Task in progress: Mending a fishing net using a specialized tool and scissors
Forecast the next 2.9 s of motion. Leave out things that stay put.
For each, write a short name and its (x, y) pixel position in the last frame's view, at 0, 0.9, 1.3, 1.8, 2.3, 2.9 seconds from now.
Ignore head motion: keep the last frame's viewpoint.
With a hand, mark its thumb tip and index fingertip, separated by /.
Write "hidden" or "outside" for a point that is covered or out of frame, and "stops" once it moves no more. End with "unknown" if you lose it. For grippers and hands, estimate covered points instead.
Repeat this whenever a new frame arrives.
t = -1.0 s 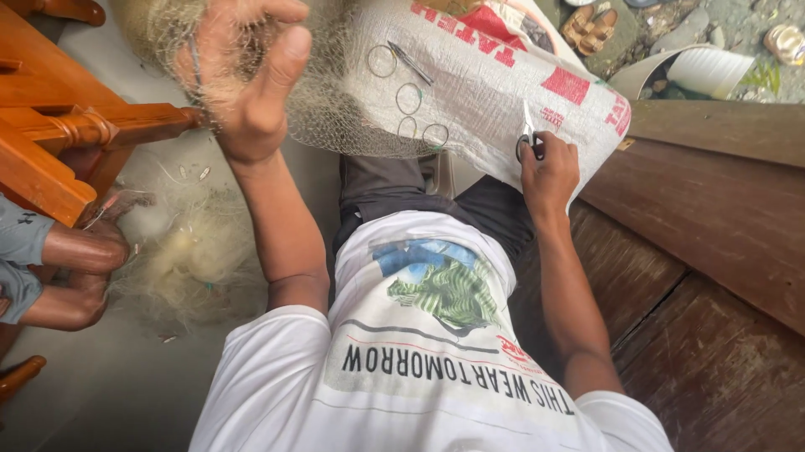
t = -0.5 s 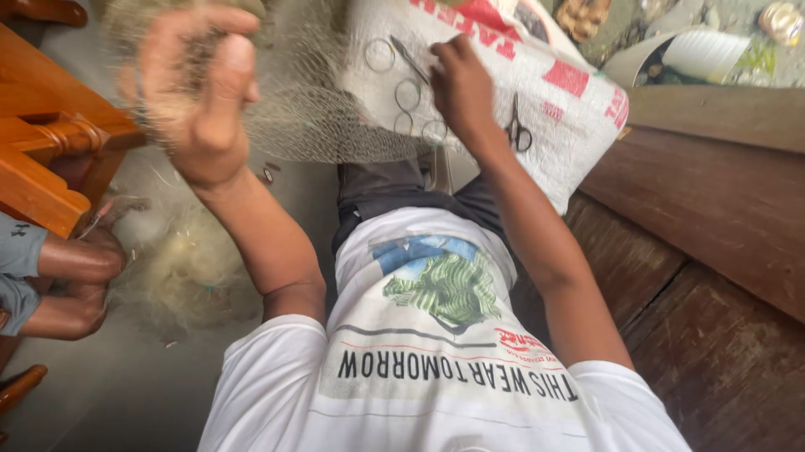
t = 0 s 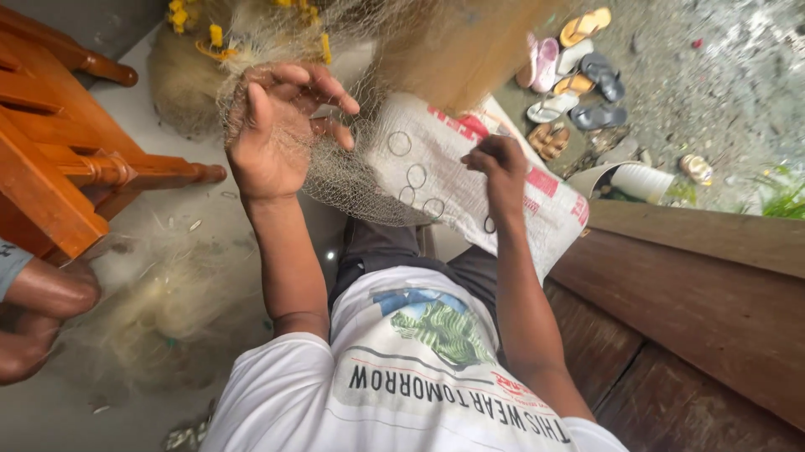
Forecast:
dark netting needle: (478, 153) (551, 92) (554, 101) (491, 92) (570, 96) (694, 102)
fine mesh fishing net: (324, 132) (397, 100) (374, 66) (358, 81) (423, 73) (385, 84)
left hand: (261, 89)/(306, 82) (358, 63)/(450, 96) (378, 58)/(393, 69) (324, 55)/(341, 71) (401, 50)/(412, 68) (354, 43)/(363, 61)
right hand: (474, 157)/(480, 150) (486, 74)/(487, 68) (499, 81)/(500, 80) (433, 56)/(482, 25) outside (609, 91)/(619, 95)

